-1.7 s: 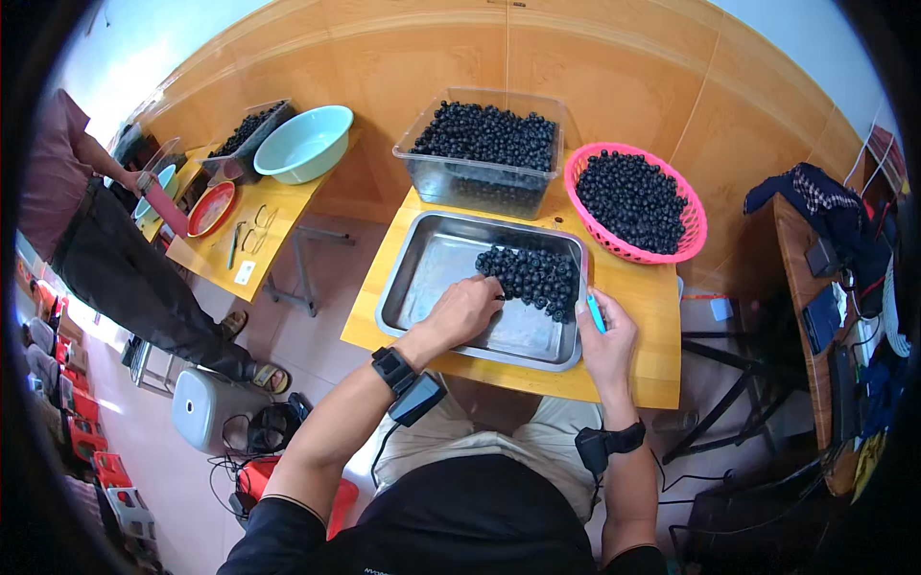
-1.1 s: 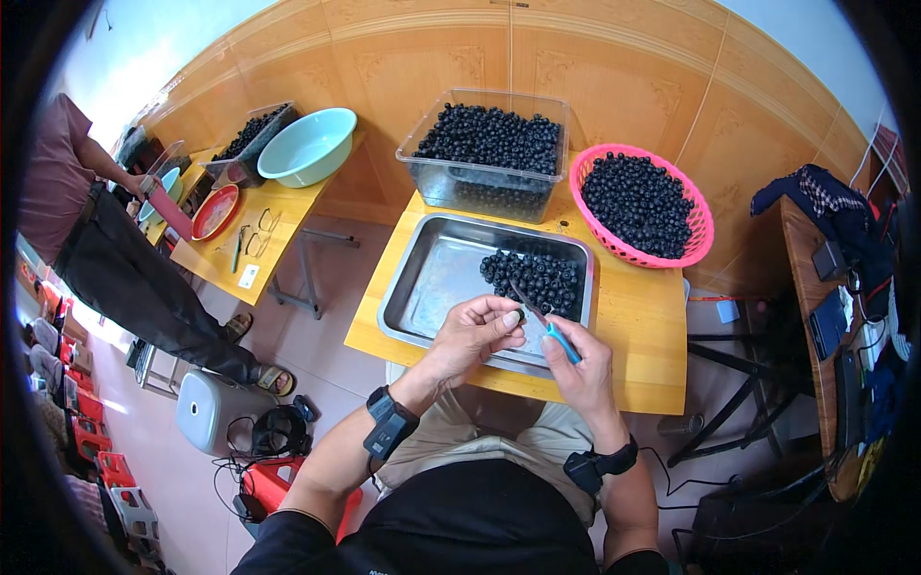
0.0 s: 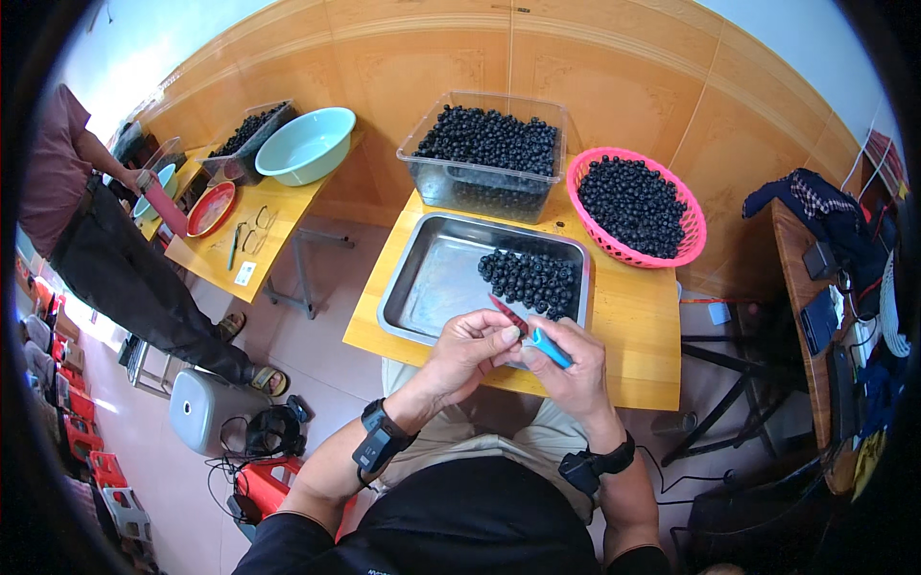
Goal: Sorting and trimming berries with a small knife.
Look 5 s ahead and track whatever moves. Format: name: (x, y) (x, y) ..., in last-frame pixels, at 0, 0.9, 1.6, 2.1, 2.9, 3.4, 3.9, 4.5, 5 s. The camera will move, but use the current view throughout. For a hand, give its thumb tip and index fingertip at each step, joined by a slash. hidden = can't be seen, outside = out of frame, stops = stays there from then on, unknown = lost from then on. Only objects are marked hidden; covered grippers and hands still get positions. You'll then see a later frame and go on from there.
small knife with turquoise handle: (531, 332) (626, 213) (584, 293) (563, 310) (530, 332) (535, 331) (516, 337) (625, 229) (598, 290)
dark berry: hidden hidden hidden (527, 306) (517, 319) (509, 330) (512, 342) hidden hidden
left hand: (508, 332)/(515, 324) (510, 307)/(504, 294) (514, 306)/(510, 297) (523, 310)/(526, 306) unknown
right hand: (524, 350)/(532, 320) (621, 224)/(635, 213) (577, 303)/(585, 289) (557, 323)/(565, 307) (529, 345)/(535, 325) (534, 344)/(538, 320) (510, 351)/(512, 331) (620, 238)/(633, 228) (591, 295)/(601, 282)

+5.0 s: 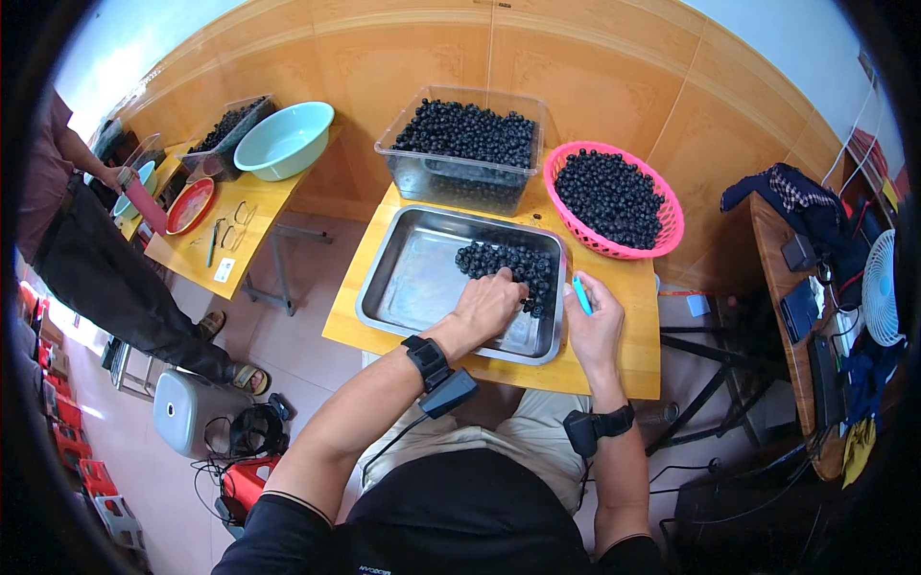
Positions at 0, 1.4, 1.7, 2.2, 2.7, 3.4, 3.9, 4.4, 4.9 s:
small knife with turquoise handle: (576, 280) (521, 315) (513, 321) (538, 310) (513, 326) (502, 332) (607, 204) (583, 268) (571, 299)
dark berry: hidden (497, 303) (498, 314) (500, 319) (493, 325) (500, 339) hidden hidden hidden
left hand: (516, 308)/(520, 297) (484, 305)/(492, 297) (484, 311)/(493, 303) (483, 323)/(491, 318) (476, 322)/(483, 317) (487, 336)/(495, 329) (507, 333)/(501, 327) (528, 317)/(531, 298) (522, 322)/(521, 317)
right hand: (568, 286)/(578, 272) (517, 328)/(524, 310) (512, 333)/(518, 314) (536, 321)/(538, 306) (508, 343)/(516, 317) (494, 349)/(498, 323) (601, 212)/(614, 204) (575, 278)/(585, 264) (561, 308)/(570, 293)

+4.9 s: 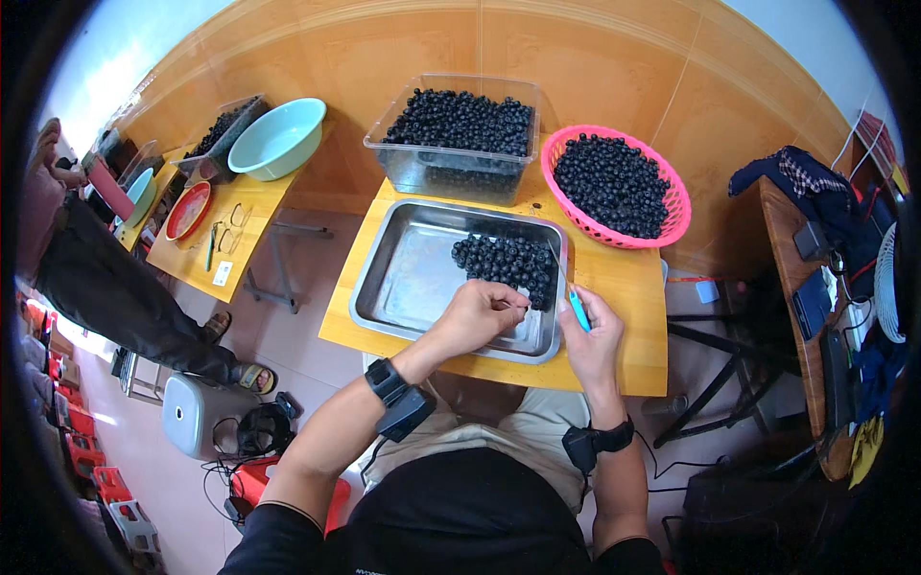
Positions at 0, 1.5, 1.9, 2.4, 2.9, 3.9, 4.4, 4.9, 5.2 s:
small knife with turquoise handle: (571, 293) (502, 334) (506, 323) (516, 319) (606, 211) (580, 295) (562, 307) (527, 328) (522, 331)
dark berry: (525, 306) (478, 325) (482, 332) (500, 332) hidden hidden hidden hidden hidden
dark berry: hidden hidden hidden hidden hidden (526, 312) (517, 309) (510, 316) (508, 313)
left hand: (521, 318)/(520, 312) (466, 321)/(475, 316) (468, 331)/(478, 325) (487, 331)/(488, 327) (526, 317)/(529, 301) (525, 323)/(526, 308) (513, 310)/(516, 300) (496, 313)/(505, 303) (493, 312)/(503, 304)
right hand: (560, 303)/(570, 287) (504, 347)/(508, 326) (500, 341)/(503, 312) (502, 337)/(504, 323) (599, 222)/(611, 212) (569, 305)/(578, 289) (553, 320)/(559, 306) (525, 342)/(530, 322) (520, 345)/(528, 322)

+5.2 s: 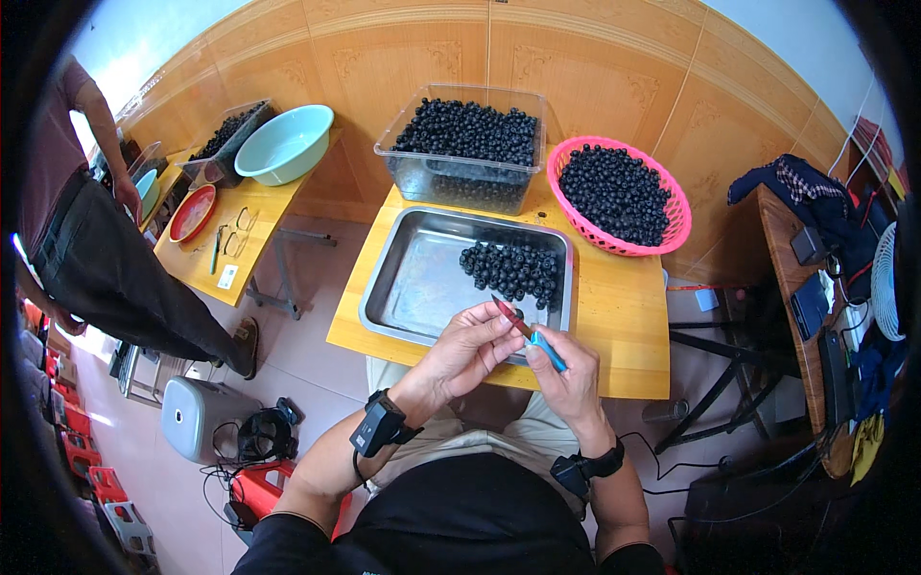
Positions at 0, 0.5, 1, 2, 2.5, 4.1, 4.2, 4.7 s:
small knife with turquoise handle: (531, 335) (533, 336) (521, 332) (595, 266) (586, 297) (544, 323) (543, 323) (536, 329)
left hand: (502, 317)/(512, 309) (499, 324)/(508, 314) (503, 331)/(514, 328) (514, 311)/(516, 294) (518, 306)/(512, 296) (513, 307)/(524, 300) (512, 307)/(523, 301) (502, 316)/(509, 313)
right hand: (529, 349)/(536, 327) (529, 348)/(538, 325) (513, 346)/(514, 321) (587, 274)/(595, 265) (577, 308)/(583, 297) (543, 335)/(549, 318) (543, 335)/(548, 318) (536, 342)/(541, 324)

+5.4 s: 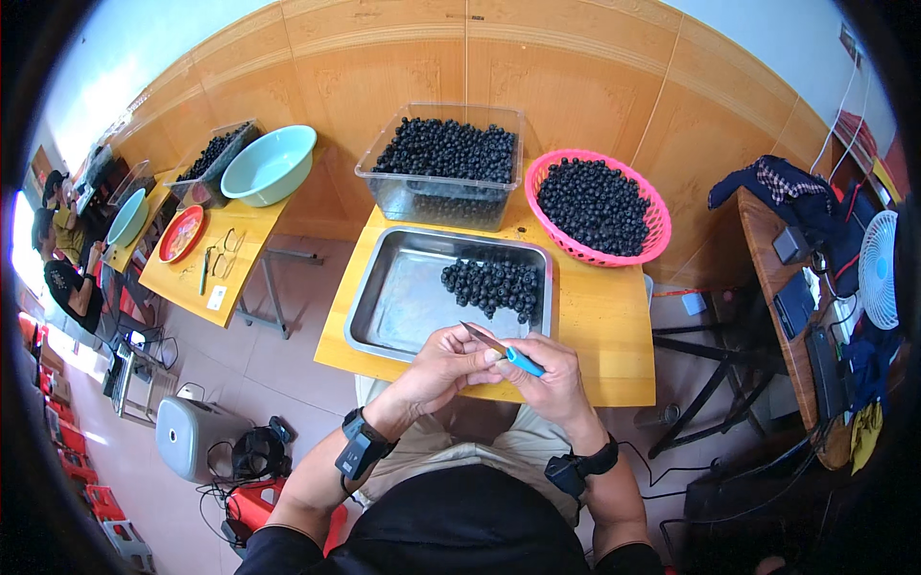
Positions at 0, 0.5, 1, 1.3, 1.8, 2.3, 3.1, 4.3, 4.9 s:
small knife with turquoise handle: (507, 352) (595, 217) (576, 299) (567, 305) (572, 315) stops
left hand: (491, 351)/(497, 346) (501, 364)/(503, 360) (499, 377)/(498, 375) (494, 375)/(492, 373) (492, 384)/(490, 380) (496, 394)/(493, 386) (490, 405)/(487, 397) (486, 408)/(494, 396) (484, 407)/(494, 390)
right hand: (500, 363)/(503, 340) (588, 229)/(600, 220) (577, 315)/(589, 301) (577, 334)/(587, 317) (586, 439)/(596, 430) (637, 513)/(645, 508) (744, 522)/(746, 520) (786, 476)/(792, 475) (817, 464)/(823, 462)

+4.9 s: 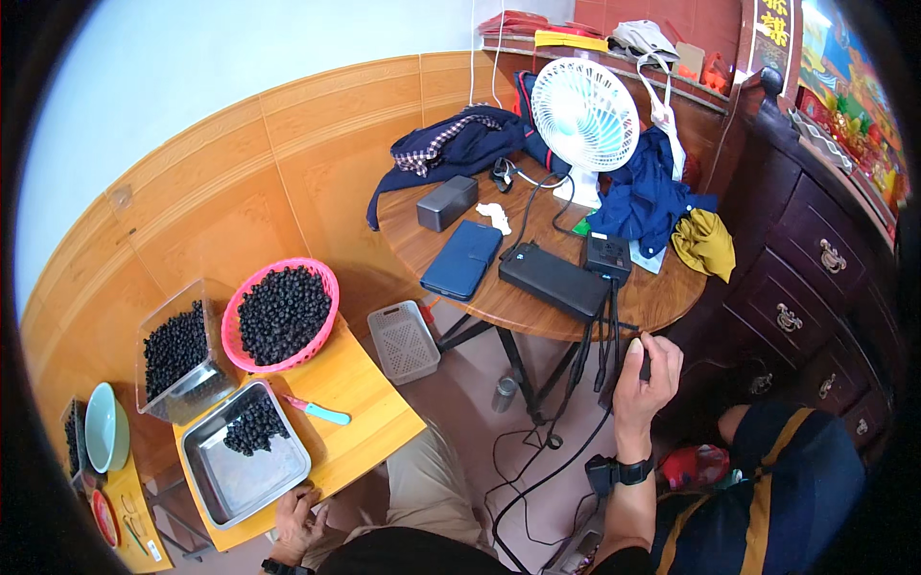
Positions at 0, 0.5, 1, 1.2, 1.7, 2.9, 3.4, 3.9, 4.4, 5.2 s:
left hand: (325, 512)/(316, 498) (321, 512)/(308, 493) (318, 509)/(312, 491) (316, 510)/(311, 493) (316, 512)/(311, 492) (316, 511)/(313, 491) (317, 511)/(312, 493) (320, 509)/(315, 490) (330, 507)/(323, 490) (310, 536)/(307, 524)
right hand: (637, 346)/(644, 338) (650, 314)/(647, 309) (662, 317)/(656, 308) (662, 320)/(658, 307) (665, 324)/(662, 308) (668, 327)/(664, 308) (668, 328)/(665, 307) (669, 323)/(664, 306) (673, 310)/(667, 293) (486, 460)/(487, 455)

